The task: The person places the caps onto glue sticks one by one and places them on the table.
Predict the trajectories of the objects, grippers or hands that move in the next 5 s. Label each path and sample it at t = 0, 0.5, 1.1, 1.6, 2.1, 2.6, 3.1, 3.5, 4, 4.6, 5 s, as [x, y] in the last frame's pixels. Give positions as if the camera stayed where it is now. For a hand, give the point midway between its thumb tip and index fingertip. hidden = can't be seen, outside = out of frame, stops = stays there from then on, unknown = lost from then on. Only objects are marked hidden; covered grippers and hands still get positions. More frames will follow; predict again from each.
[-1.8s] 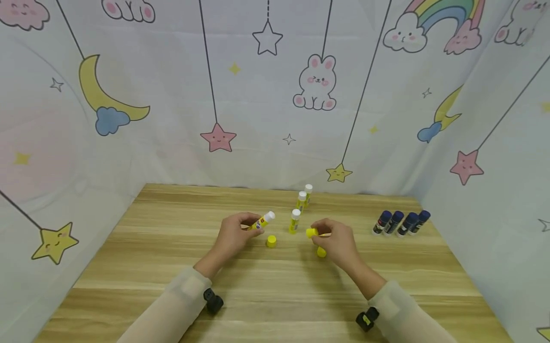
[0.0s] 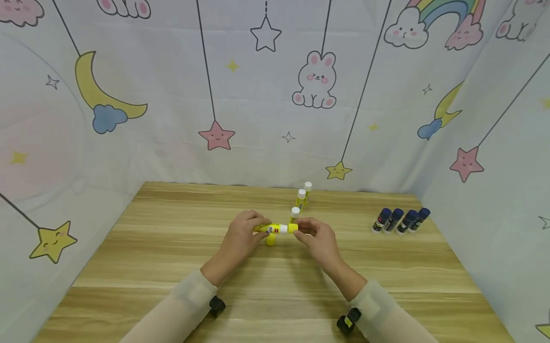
yellow glue stick: [272, 229] [273, 229] [274, 229] [276, 230] [279, 230] [280, 229] [283, 227] [284, 228] [285, 226] [297, 223] [317, 221]
yellow glue stick cap: [293, 228] [293, 228] [294, 228] [293, 229] [294, 228] [294, 228] [297, 226] [298, 227] [298, 225] [313, 221] [332, 217]
left hand: [266, 229] [267, 229] [268, 230] [270, 230] [273, 229] [275, 229] [278, 227] [278, 227] [279, 225] [276, 223] [274, 219]
right hand: [289, 226] [291, 226] [291, 228] [290, 227] [290, 227] [291, 227] [293, 226] [293, 226] [293, 224] [309, 219] [327, 214]

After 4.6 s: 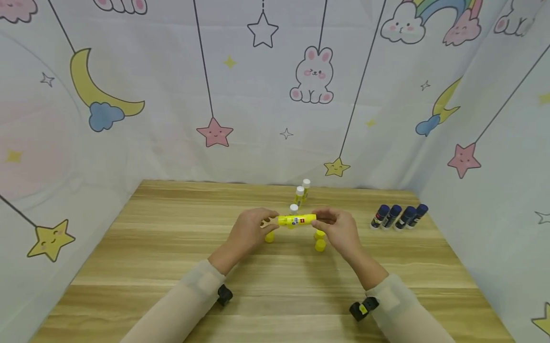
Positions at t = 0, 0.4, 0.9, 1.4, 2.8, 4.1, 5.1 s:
yellow glue stick: [295, 220] [315, 218] [344, 218] [360, 220] [361, 219] hidden [362, 218]
yellow glue stick: [293, 211] [293, 211] [293, 211] [293, 211] [292, 215] [286, 213] [271, 212]
yellow glue stick cap: [311, 218] [330, 214] [353, 210] [364, 209] [367, 206] hidden [367, 208]
left hand: [274, 220] [272, 216] [274, 215] [279, 215] [289, 216] [284, 210] [270, 214]
right hand: [307, 216] [325, 211] [346, 207] [357, 205] [359, 202] [338, 212] [309, 227]

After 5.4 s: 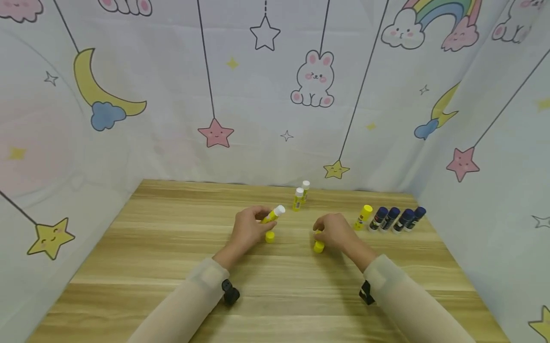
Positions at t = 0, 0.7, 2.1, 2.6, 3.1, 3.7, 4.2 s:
yellow glue stick cap: [317, 233] [311, 230] [302, 221] [292, 222] stops
right hand: [308, 231] [305, 225] [298, 219] [289, 219] stops

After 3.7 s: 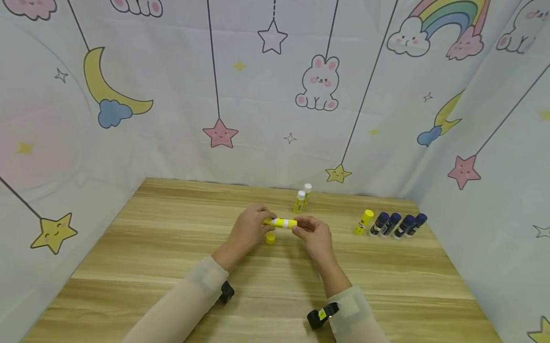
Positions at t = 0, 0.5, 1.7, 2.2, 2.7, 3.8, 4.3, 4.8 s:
yellow glue stick: [275, 222] [276, 223] [278, 226] [279, 227] [280, 226] [316, 218] [344, 223] [351, 224]
yellow glue stick cap: [368, 214] [368, 214] [368, 214] [368, 214] [368, 214] [331, 214] [351, 214] [354, 213]
right hand: [288, 222] [287, 222] [288, 226] [289, 227] [290, 225] [326, 212] [343, 210] [348, 208]

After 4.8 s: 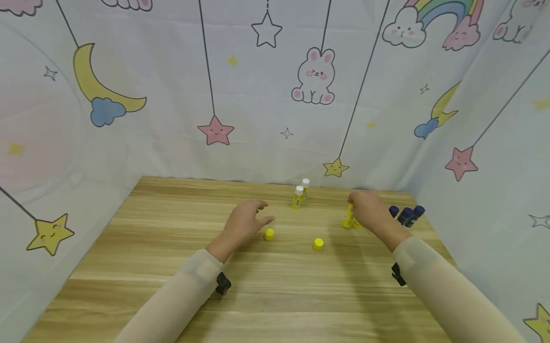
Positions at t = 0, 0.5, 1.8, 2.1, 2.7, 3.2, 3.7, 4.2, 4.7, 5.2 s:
yellow glue stick: [297, 197] [297, 197] [297, 197] [297, 197] [299, 196] [298, 196] [298, 195] [293, 196] [285, 194] [281, 197]
left hand: [266, 211] [268, 212] [284, 202] [290, 201] [293, 199] [295, 198] [295, 198] [291, 197] [282, 195] [277, 199]
right hand: [345, 203] [346, 202] [338, 215] [332, 220] [327, 225] [329, 226] [328, 226] [324, 226] [317, 227] [311, 234]

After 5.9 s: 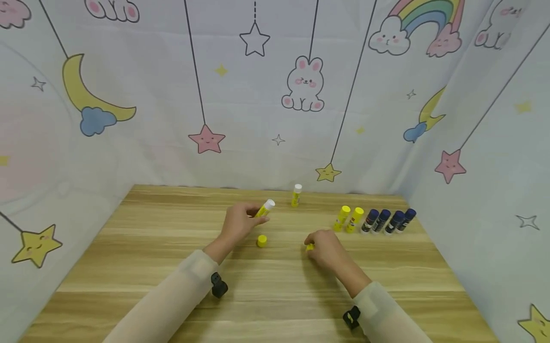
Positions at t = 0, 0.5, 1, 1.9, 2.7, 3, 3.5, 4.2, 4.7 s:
yellow glue stick: [264, 210] [261, 213] [258, 215] [256, 217] [256, 219] [257, 221] [262, 226] [268, 230] [269, 231]
yellow glue stick cap: [309, 247] [308, 246] [306, 245] [299, 230] [299, 226] [296, 226] [291, 228] [285, 231] [284, 232]
left hand: [263, 212] [259, 216] [256, 217] [250, 218] [249, 219] [251, 222] [256, 226] [262, 231] [264, 231]
right hand: [301, 247] [299, 244] [297, 242] [295, 228] [295, 224] [293, 225] [287, 225] [281, 228] [280, 229]

